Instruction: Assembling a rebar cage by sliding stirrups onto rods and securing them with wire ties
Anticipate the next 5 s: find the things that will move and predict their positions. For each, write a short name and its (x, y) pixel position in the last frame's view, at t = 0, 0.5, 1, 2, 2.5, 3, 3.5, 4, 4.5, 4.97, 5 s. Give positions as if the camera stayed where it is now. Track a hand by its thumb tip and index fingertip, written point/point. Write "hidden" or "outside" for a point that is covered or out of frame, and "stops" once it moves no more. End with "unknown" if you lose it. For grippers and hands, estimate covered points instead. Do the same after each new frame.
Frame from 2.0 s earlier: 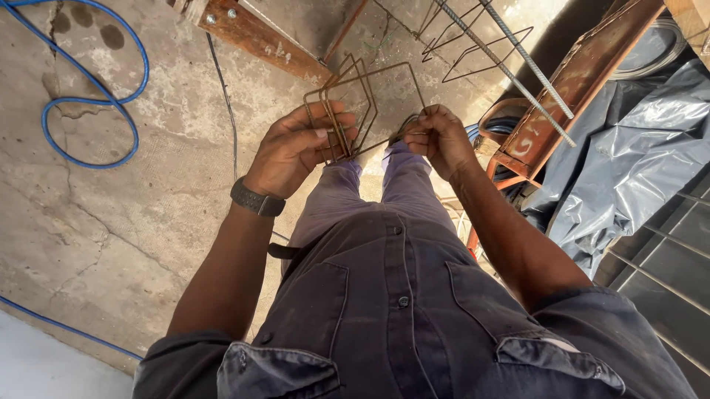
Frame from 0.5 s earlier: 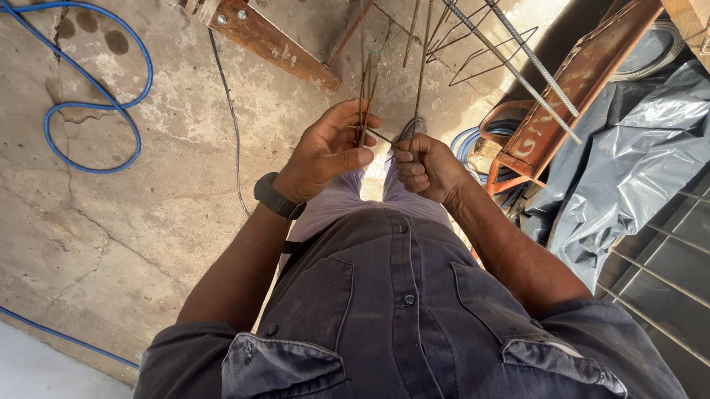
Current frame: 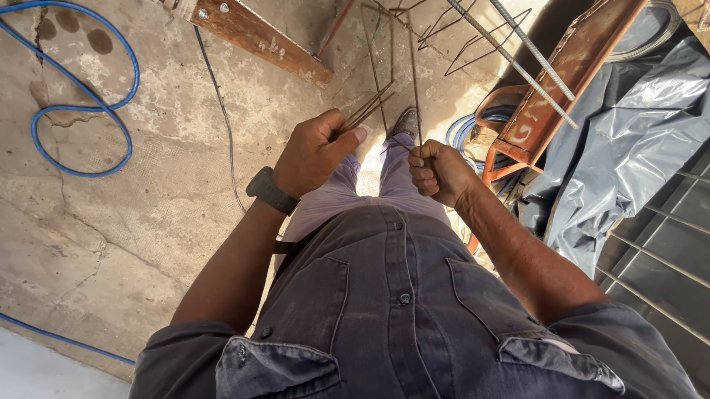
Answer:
rectangular wire stirrup: (397, 72) (374, 92) (370, 109) (404, 130) (452, 144) (571, 164) (567, 120) (523, 73) (502, 51) (494, 57) (494, 57)
small bunch of wire stirrups: (366, 107) (360, 83) (332, 67) (312, 101) (375, 104) (341, 114) (348, 125) (332, 118) (327, 129) (311, 130) (313, 119)
left hand: (360, 132)/(342, 145) (356, 116)/(348, 134) (303, 82)/(313, 97) (325, 112)/(327, 110) (371, 126)/(372, 124) (340, 98)/(351, 114) (336, 106)/(337, 116) (330, 121)/(333, 126) (319, 124)/(317, 126) (314, 107)/(320, 105) (316, 103)/(323, 99)
right hand: (416, 152)/(420, 160) (401, 156)/(400, 163) (414, 156)/(414, 163) (447, 148)/(437, 144) (505, 167)/(494, 168) (587, 186)/(578, 191) (585, 128)/(577, 128) (527, 80)/(522, 83) (512, 64)/(515, 69) (520, 77)/(519, 89) (518, 79)/(516, 92)

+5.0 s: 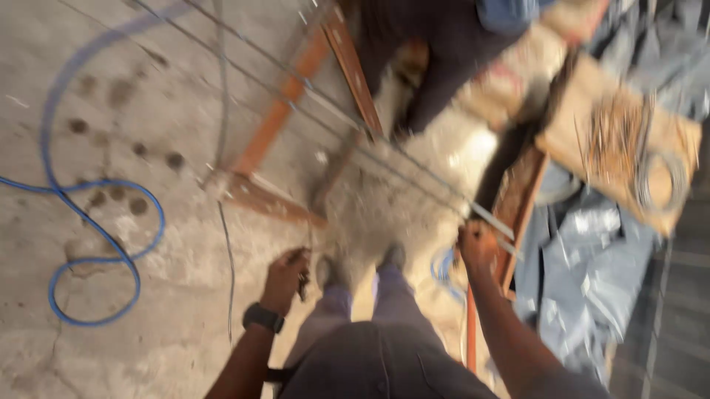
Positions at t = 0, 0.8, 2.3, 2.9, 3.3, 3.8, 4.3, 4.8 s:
rectangular wire stirrup: hidden (326, 242) (281, 206) (299, 214) (306, 220) stops
small bunch of wire stirrups: (304, 268) (266, 252) (189, 243) (232, 233) (228, 256) (231, 257) (225, 254) (229, 250)
left hand: (307, 256)/(312, 252) (260, 228)/(272, 225) (202, 234)/(208, 214) (241, 253)/(248, 239) (239, 258)/(252, 242) (237, 253)/(251, 238) (235, 255)/(249, 236) (241, 251)/(252, 245)
right hand: (462, 227)/(464, 236) (378, 243)/(377, 247) (370, 215)/(360, 207) (371, 228)/(363, 222) (365, 240)/(362, 228) (370, 242)/(365, 231) (370, 240)/(367, 231) (370, 236)/(368, 229)

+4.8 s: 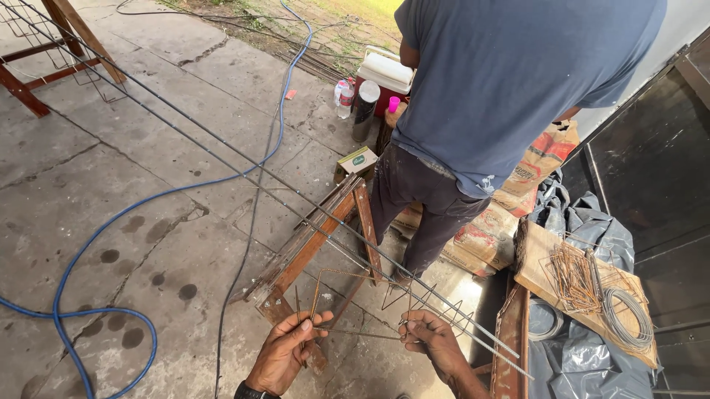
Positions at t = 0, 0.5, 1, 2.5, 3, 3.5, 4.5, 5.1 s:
rectangular wire stirrup: (361, 305) (368, 307) (364, 307) (386, 372) (439, 386) outside (471, 348) (468, 350)
small bunch of wire stirrups: (300, 321) (303, 318) (304, 318) (341, 353) (391, 356) (384, 356) (396, 326) (392, 334)
left hand: (310, 322)/(318, 319) (317, 322)/(326, 325) (312, 318)/(321, 323) (349, 341)/(353, 348) (404, 340)/(406, 352) (391, 354)/(388, 366) (389, 340)/(393, 327) (389, 346)/(389, 333)
right hand: (408, 323)/(406, 318) (413, 324)/(409, 319) (415, 325)/(412, 317) (448, 391)/(446, 382) (507, 386)/(507, 382) (594, 398)/(592, 398) (488, 333)/(494, 336) (490, 336)/(494, 335)

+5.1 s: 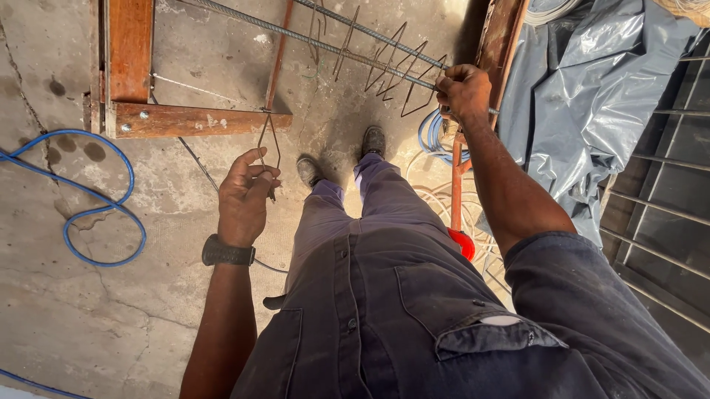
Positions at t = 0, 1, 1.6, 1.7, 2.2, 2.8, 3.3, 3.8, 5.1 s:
small bunch of wire stirrups: (268, 153) (353, 165) (450, 164) (479, 161) (486, 99) (448, 77) (435, 78) (427, 74) hidden
cluster of wire stirrups: (346, 44) (346, 44) (346, 44) (346, 44) (346, 44) (346, 44) (351, 45) (351, 46) (360, 50)
left hand: (264, 174)/(265, 152) (307, 172)/(308, 152) (330, 164)/(323, 153) (326, 167)/(320, 157) (313, 158)/(306, 153) (314, 32)/(305, 27) (325, 25)/(329, 36) (326, 31)/(329, 38) (344, 50)/(343, 50)
right hand: (440, 80)/(445, 77) (410, 169)/(403, 166) (489, 178)/(487, 170) (504, 173)/(503, 167) (490, 108)/(493, 105) (452, 83)/(450, 87) (446, 75)/(445, 88) (433, 73)/(431, 83) (372, 52)/(367, 62)

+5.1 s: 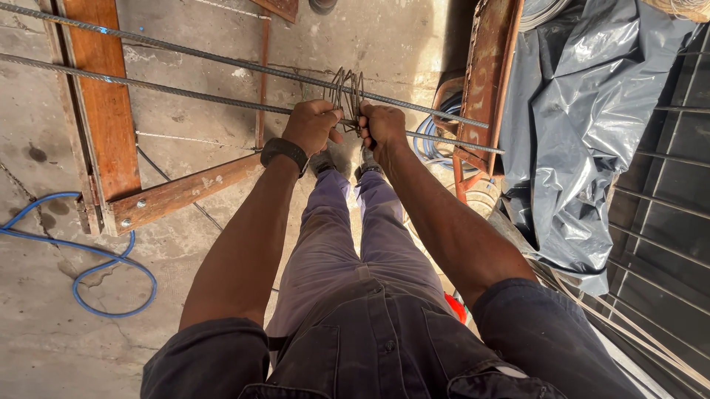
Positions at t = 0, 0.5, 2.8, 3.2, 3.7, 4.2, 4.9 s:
cluster of wire stirrups: (348, 98) (321, 92) (329, 95) stops
rectangular wire stirrup: hidden hidden hidden hidden hidden outside (551, 61)
left hand: (335, 113)/(332, 108) (322, 111)/(318, 106) (334, 231)/(320, 241) (353, 214)/(343, 228) (362, 217)/(346, 226) outside outside
right hand: (363, 105)/(359, 116) (339, 108)/(333, 115) outside outside outside outside (550, 58)/(549, 61)

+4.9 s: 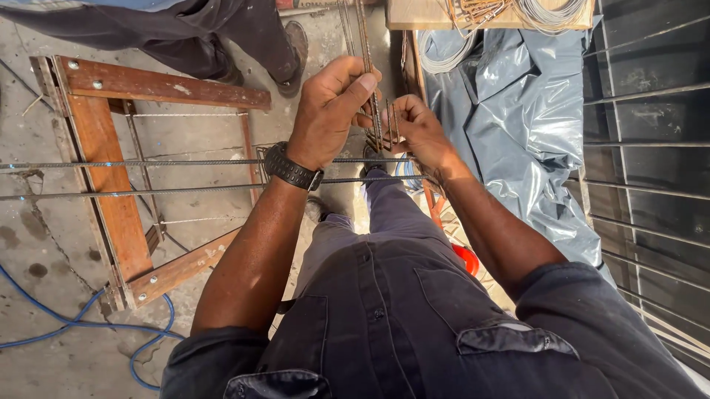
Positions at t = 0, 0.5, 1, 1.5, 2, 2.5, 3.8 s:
rectangular wire stirrup: (364, 67) (360, 83) (404, 65) (376, 65) (309, 119) (348, 258) (369, 177)
rectangular wire stirrup: (388, 116) (396, 78) (530, 72) hidden hidden hidden hidden
left hand: (370, 80)/(376, 83) (367, 94)/(376, 91) (395, 75)/(404, 70) (361, 56)/(363, 58) (302, 143)/(305, 140) (323, 279)/(333, 258) (244, 329)/(242, 322)
right hand: (384, 116)/(390, 115) (387, 105)/(387, 105) (526, 112)/(527, 113) (512, 48)/(513, 46) unknown

